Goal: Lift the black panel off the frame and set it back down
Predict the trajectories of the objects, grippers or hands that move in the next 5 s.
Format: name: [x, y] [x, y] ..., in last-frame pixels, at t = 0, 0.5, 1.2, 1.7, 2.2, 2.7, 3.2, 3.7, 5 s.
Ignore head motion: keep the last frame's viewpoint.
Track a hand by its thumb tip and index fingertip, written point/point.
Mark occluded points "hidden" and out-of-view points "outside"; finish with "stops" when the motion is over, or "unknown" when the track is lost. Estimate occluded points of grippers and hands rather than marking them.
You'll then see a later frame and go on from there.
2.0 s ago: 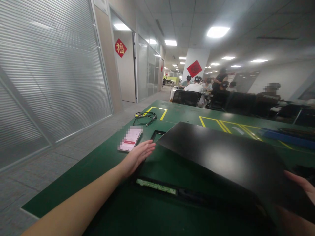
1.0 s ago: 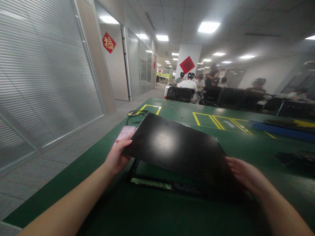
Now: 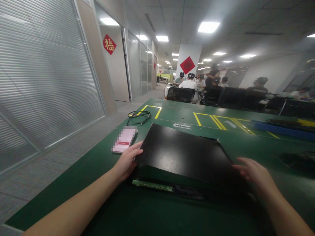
left hand: [145, 151]/[149, 142] [145, 154]/[149, 144] [145, 150]/[148, 141] [146, 150]/[149, 142] [145, 152]/[148, 143] [146, 151]/[148, 142] [146, 152]/[148, 144] [145, 158]/[147, 151] [144, 160]/[144, 156]
right hand: [239, 159]/[236, 159] [236, 160]/[233, 161] [235, 162]/[232, 163] stops

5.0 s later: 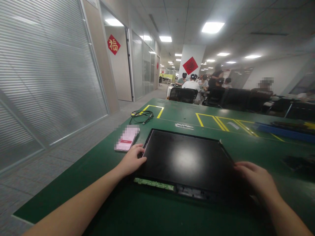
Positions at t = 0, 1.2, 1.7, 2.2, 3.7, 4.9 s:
left hand: [146, 158]/[146, 155] [146, 157]/[147, 154] [147, 157]/[147, 154] [147, 159]/[147, 154] [144, 177]/[154, 164] [147, 159]/[150, 148]
right hand: [237, 165]/[235, 167] [237, 166]/[236, 166] [238, 167]/[237, 166] [238, 167]/[237, 166] [229, 168]/[223, 161] [234, 166]/[228, 162]

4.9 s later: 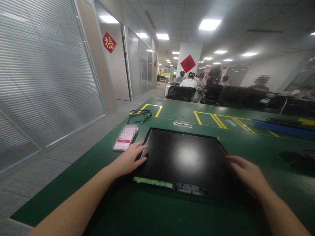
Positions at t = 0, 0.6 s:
left hand: [145, 158]/[148, 147] [140, 153]/[148, 146]
right hand: [231, 162]/[225, 159] [234, 164]/[231, 163]

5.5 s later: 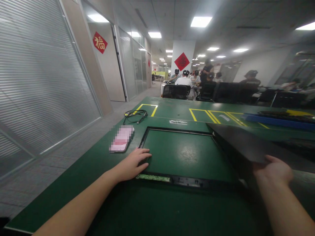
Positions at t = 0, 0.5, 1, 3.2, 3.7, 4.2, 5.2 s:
black flat panel: [246, 148] [246, 147] [245, 146] [180, 144] [179, 144] [180, 146] [181, 149]
left hand: [148, 164]/[154, 157] [148, 165]/[154, 157] [148, 165]/[154, 157] [138, 144]/[140, 138] [144, 149]/[141, 143] [146, 152]/[141, 147] [146, 154]/[144, 145]

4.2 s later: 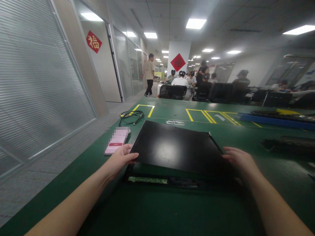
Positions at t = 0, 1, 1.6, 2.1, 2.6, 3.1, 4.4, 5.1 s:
black flat panel: [177, 147] [178, 150] [176, 149] [177, 152] stops
left hand: [143, 155]/[138, 149] [143, 157]/[140, 147] [142, 151]/[142, 145] [142, 155]/[140, 150] [141, 157]/[140, 152] [141, 158]/[141, 152] [141, 160]/[139, 155] [141, 162]/[140, 155]
right hand: [226, 152]/[223, 149] [226, 155]/[223, 154] stops

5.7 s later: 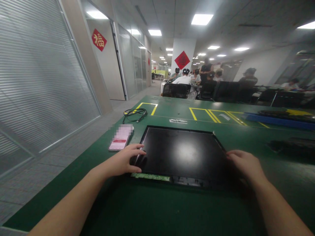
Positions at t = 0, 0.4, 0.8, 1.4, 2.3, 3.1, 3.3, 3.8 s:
left hand: [139, 171]/[147, 156] [140, 171]/[149, 158] [139, 170]/[148, 160] [142, 154]/[142, 145] [140, 146]/[142, 139] [144, 148]/[136, 139] [144, 148]/[143, 140] [137, 151]/[147, 142]

